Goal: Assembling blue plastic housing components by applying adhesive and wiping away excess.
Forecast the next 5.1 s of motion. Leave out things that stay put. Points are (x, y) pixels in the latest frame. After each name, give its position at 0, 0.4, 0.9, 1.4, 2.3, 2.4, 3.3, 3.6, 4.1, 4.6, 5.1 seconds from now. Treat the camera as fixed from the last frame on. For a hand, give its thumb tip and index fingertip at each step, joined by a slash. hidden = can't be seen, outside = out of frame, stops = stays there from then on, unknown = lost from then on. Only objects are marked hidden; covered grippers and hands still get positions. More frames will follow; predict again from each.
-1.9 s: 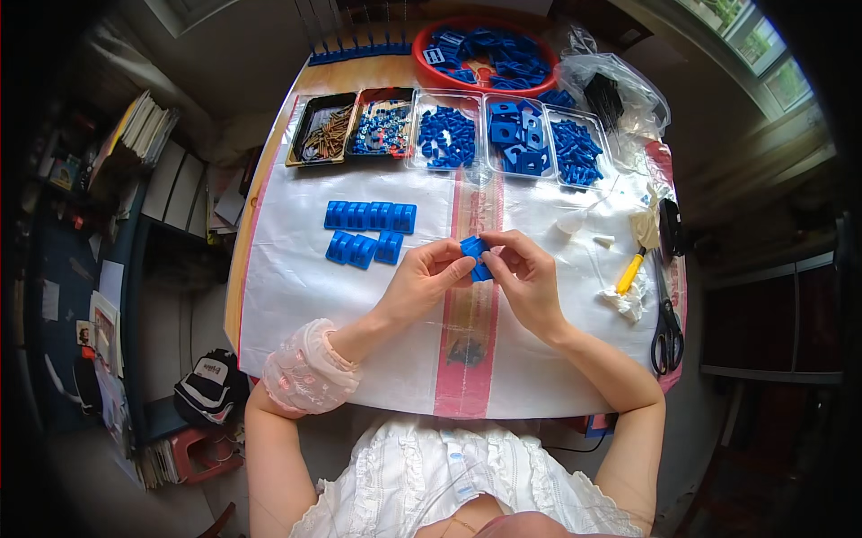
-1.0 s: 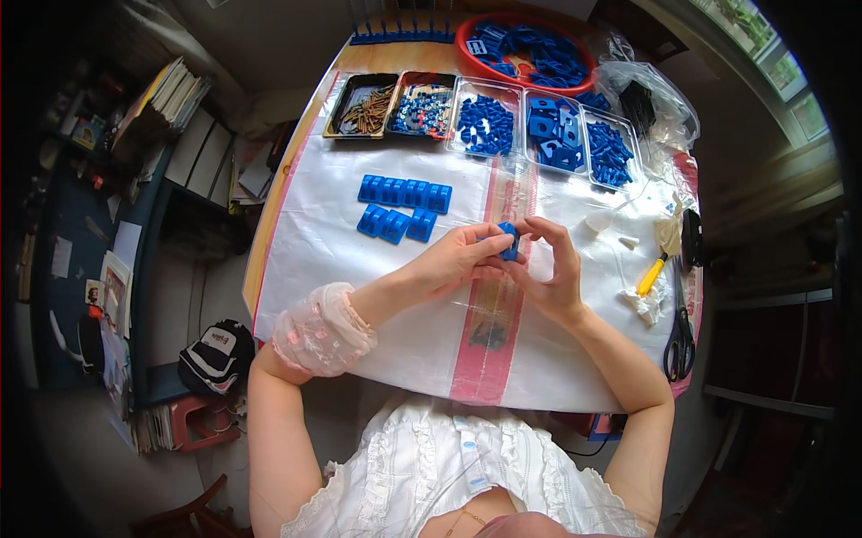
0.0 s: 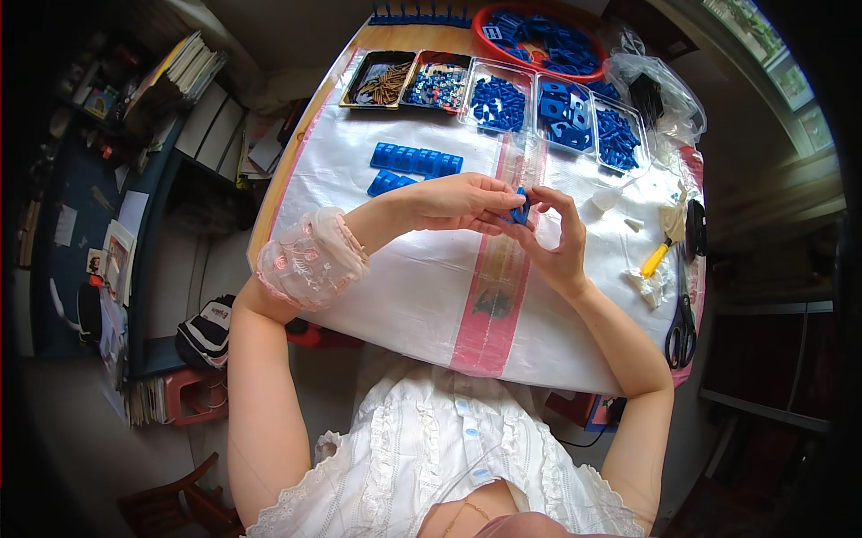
blue plastic housing block with round hole: (521, 206) (519, 205) (539, 193) (526, 201) (521, 205) (521, 206) (526, 204) (520, 207) (522, 209) (524, 206) (517, 215)
blue insert plate with round hole: (517, 206) (514, 205) (501, 187) (488, 170) (493, 177) (493, 177) (513, 200) (515, 205) (517, 206) (520, 205) (513, 213)
left hand: (518, 195)/(528, 208) (505, 200)/(513, 210) (502, 216)/(501, 195) (507, 200)/(509, 191) (479, 188)/(493, 165) (481, 187)/(492, 164) (507, 212)/(517, 181) (509, 209)/(512, 188) (520, 211)/(526, 208) (513, 194)/(522, 203) (516, 199)/(528, 216)
right hand: (516, 226)/(536, 190) (517, 224)/(540, 187) (533, 209)/(557, 178) (522, 219)/(542, 184) (520, 224)/(535, 188) (520, 225)/(534, 188) (523, 223)/(544, 184) (518, 227)/(529, 192) (520, 230)/(533, 194) (524, 224)/(539, 190) (518, 236)/(534, 197)

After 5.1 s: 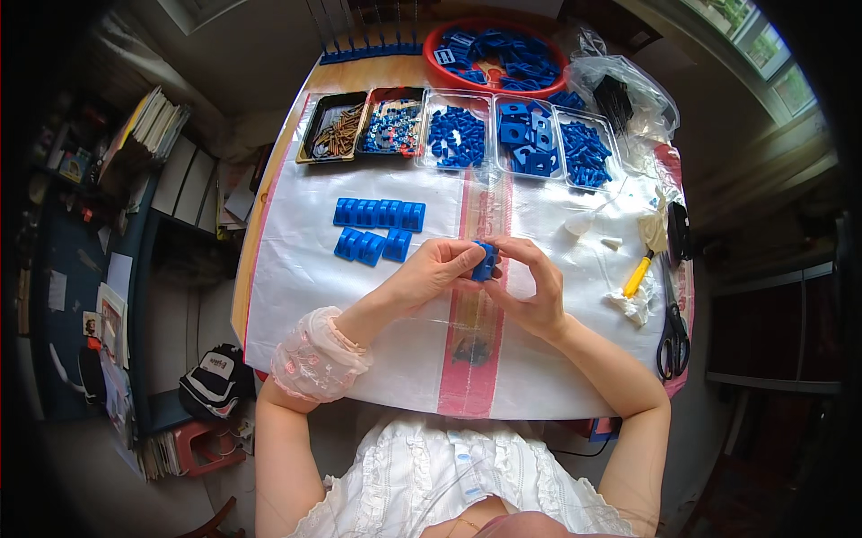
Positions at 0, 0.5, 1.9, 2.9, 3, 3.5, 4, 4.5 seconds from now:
blue plastic housing block with round hole: (483, 261) (516, 231) (506, 236) (494, 255) (494, 254) (488, 253) (508, 238) (507, 237)
blue insert plate with round hole: (480, 261) hidden (459, 237) (490, 255) (490, 254) (481, 246) (476, 244) (472, 243)
left hand: (480, 247)/(497, 258) (474, 252)/(471, 227) (475, 245)/(478, 220) (482, 253)/(490, 232) (482, 255)/(493, 237) (490, 272)/(493, 261) (471, 256)/(475, 230) (473, 262)/(480, 218)
right hand: (488, 281)/(498, 243) (509, 249)/(536, 214) (500, 255)/(524, 213) (493, 275)/(515, 228) (494, 275)/(517, 226) (489, 280)/(508, 225) (499, 259)/(533, 211) (500, 256)/(531, 211)

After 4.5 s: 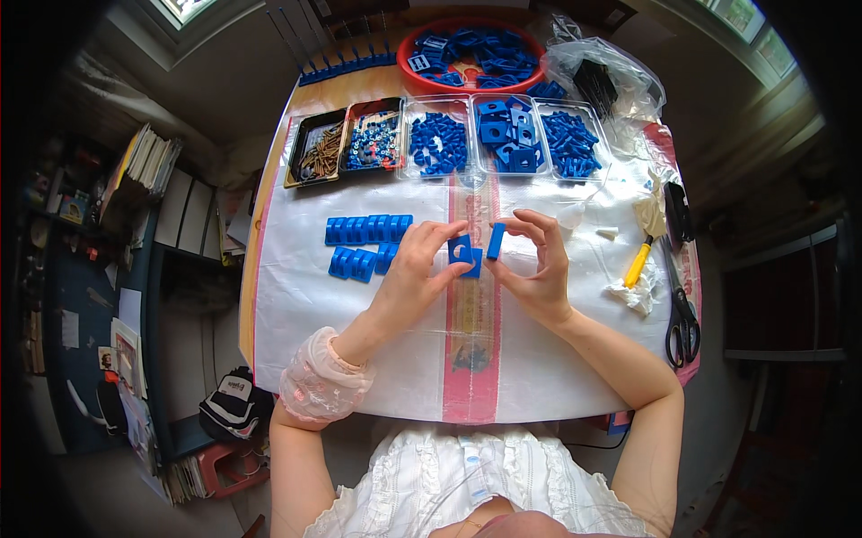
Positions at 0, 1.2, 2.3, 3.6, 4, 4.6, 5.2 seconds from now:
blue plastic housing block with round hole: (496, 241) (484, 252) (501, 235) (464, 265) stops
blue cover plate with round hole: (470, 265) (470, 265) (469, 219) (464, 262) stops
blue insert plate with round hole: (461, 250) (480, 252) hidden hidden hidden hidden hidden
left hand: (464, 269)/(466, 224) (475, 274)/(478, 236) (471, 232)/(470, 190) (432, 264)/(425, 238) (362, 276)/(361, 251) (387, 280)/(393, 252) (457, 280)/(455, 244)
right hand: (491, 260)/(517, 211) (486, 274)/(498, 220) (495, 252)/(519, 207) (473, 280)/(469, 236) (469, 280)/(467, 235) (471, 280)/(468, 239) (494, 262)/(493, 248)

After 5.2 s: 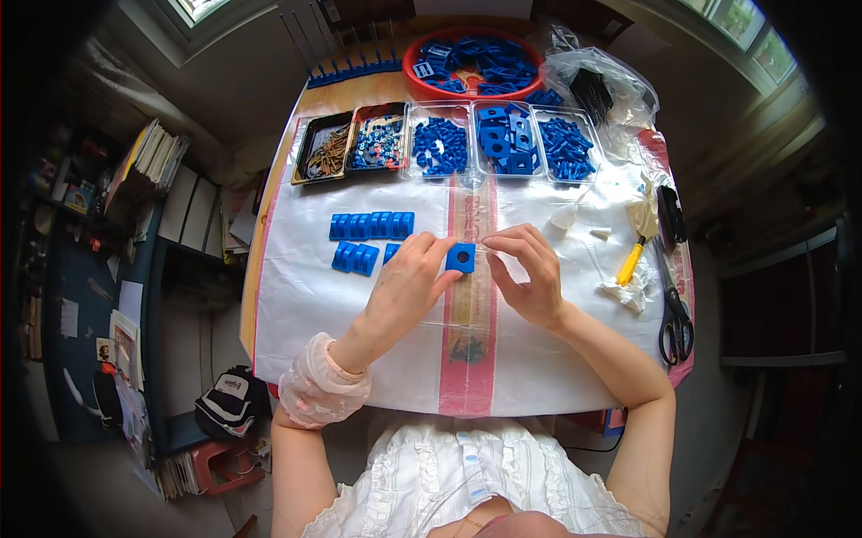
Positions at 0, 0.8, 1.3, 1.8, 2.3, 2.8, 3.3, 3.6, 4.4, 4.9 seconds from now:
blue cover plate with round hole: (461, 257) (460, 252) (485, 252) (473, 247) (421, 214) (423, 213) (458, 244) (501, 272) (497, 269) (491, 267)
small white glue bottle: (563, 218) (563, 218) (563, 218) (563, 218) (563, 218) (563, 218) (563, 218) (563, 218) (625, 209) (614, 211)
left hand: (454, 275)/(454, 240) (460, 274)/(461, 235) (465, 252)/(477, 243) (448, 239)/(481, 235) (393, 212)/(430, 200) (397, 211)/(429, 203) (440, 237)/(475, 236) (484, 262)/(514, 265) (479, 262)/(510, 267) (474, 258)/(505, 263)
right hand: (490, 257)/(490, 242) (515, 234)/(512, 219) (495, 240)/(491, 248) (498, 243)/(494, 234) (464, 274)/(460, 236) (459, 271)/(453, 233) (494, 277)/(496, 242) (572, 230)/(585, 211) (623, 214)/(618, 208) (621, 208)/(615, 208)

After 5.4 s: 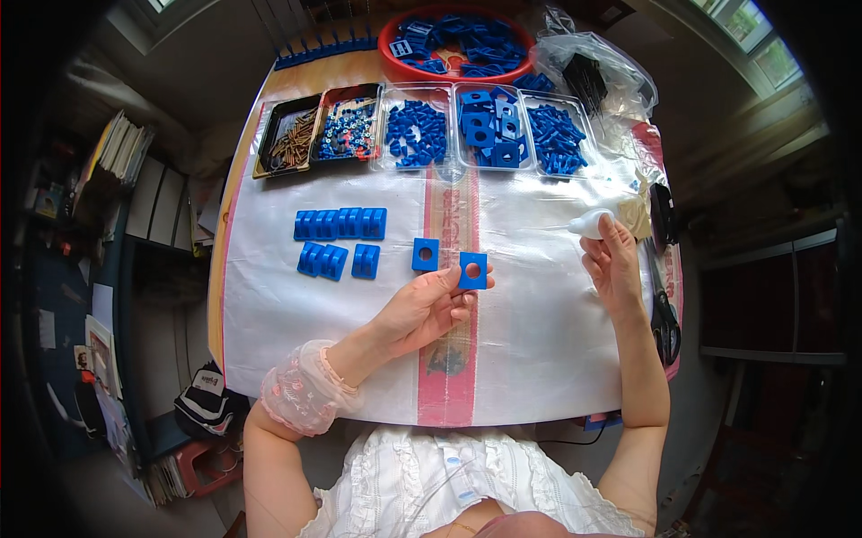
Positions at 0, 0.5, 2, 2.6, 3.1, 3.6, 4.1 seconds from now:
small white glue bottle: (590, 225) (580, 236) (603, 254) (593, 247) (587, 244) stops
right hand: (604, 214)/(590, 224) (592, 223)/(585, 237) (605, 246)/(602, 256) (602, 237)/(596, 247) (596, 233)/(593, 243) stops

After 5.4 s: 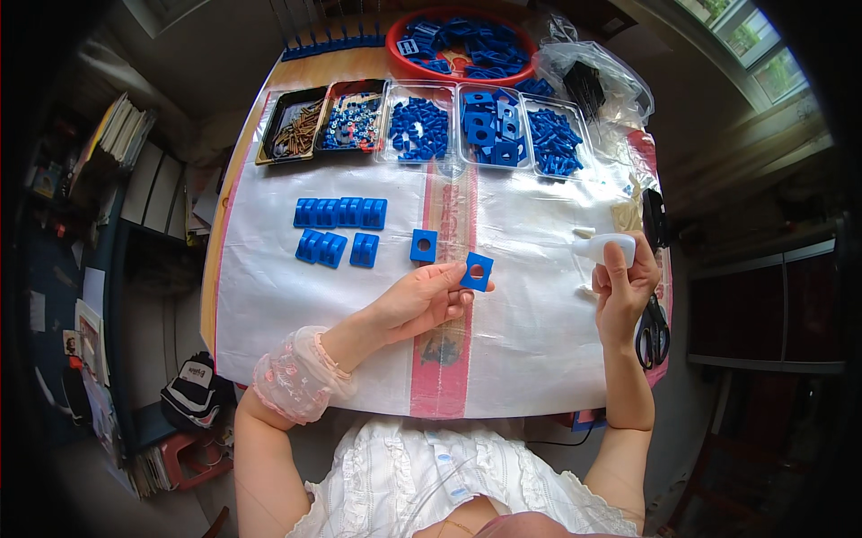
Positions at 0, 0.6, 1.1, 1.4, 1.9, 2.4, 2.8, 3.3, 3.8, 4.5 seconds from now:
blue cover plate with round hole: hidden (475, 274) (484, 259) stops
small white glue bottle: (606, 249) (595, 233) (568, 240) (510, 295) (500, 304) (464, 284) (453, 300) (456, 300) (447, 294) (451, 292)
crumpled white tissue: (587, 291) (587, 291) (587, 291) (587, 291) (587, 291) (587, 291) (598, 293) (613, 283) (549, 278) (556, 229)
right hand: (610, 241)/(609, 252) (603, 227)/(593, 230) (572, 237)/(571, 232) (502, 299)/(523, 296) (490, 309)/(510, 310) (505, 293)/(518, 280) (608, 303)/(610, 294) (610, 270)/(609, 266) (547, 268)/(550, 261) (554, 242)/(554, 229)

